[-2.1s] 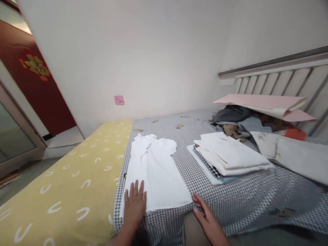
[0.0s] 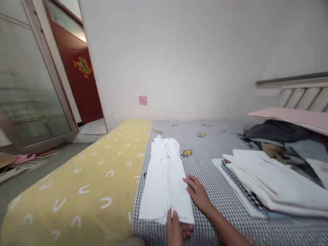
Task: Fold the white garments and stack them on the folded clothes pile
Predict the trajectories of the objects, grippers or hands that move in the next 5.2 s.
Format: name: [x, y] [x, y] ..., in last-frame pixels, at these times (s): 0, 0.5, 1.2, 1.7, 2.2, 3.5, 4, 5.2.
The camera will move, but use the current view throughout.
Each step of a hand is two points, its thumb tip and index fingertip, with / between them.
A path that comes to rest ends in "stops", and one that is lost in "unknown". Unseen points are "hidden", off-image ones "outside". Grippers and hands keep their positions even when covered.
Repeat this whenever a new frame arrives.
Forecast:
white garment with ties: [166, 178] [167, 175] [168, 175] [179, 218] [182, 212] [175, 192] [178, 197] [174, 201]
right hand: [188, 186]/[183, 179] [207, 232]/[192, 209] [189, 207]/[180, 202] outside [208, 208]/[198, 197] [175, 208]/[172, 193] unknown

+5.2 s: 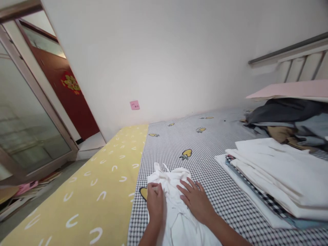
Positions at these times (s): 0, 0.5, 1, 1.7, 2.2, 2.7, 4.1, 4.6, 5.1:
white garment with ties: [177, 217] [176, 220] [175, 218] [183, 211] [181, 217] [184, 218] [177, 233] [183, 230] [180, 214]
left hand: [159, 182]/[159, 183] [151, 170]/[152, 172] unknown
right hand: [182, 194]/[176, 186] [183, 196]/[177, 186] [183, 196]/[177, 186] [192, 171]/[189, 164] [173, 164]/[176, 168] [177, 169]/[180, 171] [176, 213]/[166, 201] [189, 186]/[183, 184] [183, 165]/[179, 156]

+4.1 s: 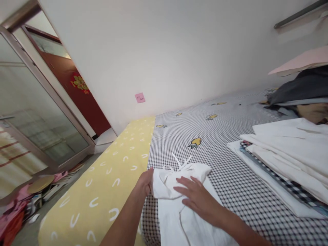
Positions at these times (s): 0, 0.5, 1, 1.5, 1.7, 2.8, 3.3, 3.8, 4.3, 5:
white garment with ties: [186, 215] [192, 213] [188, 198] [190, 203] [191, 209] outside [190, 230] [183, 191] stops
left hand: [153, 163]/[156, 168] [161, 184]/[162, 180] [151, 155]/[147, 150] [167, 179]/[168, 168] [168, 179]/[172, 168] outside outside [161, 169]/[160, 167] [161, 172]/[156, 169] [156, 177]/[154, 163]
right hand: [184, 198]/[174, 187] [198, 173]/[191, 171] [190, 153]/[186, 145] [194, 158]/[189, 154] [189, 168]/[183, 159] outside outside [192, 167]/[192, 165] [206, 165]/[202, 152] [180, 174]/[178, 166]

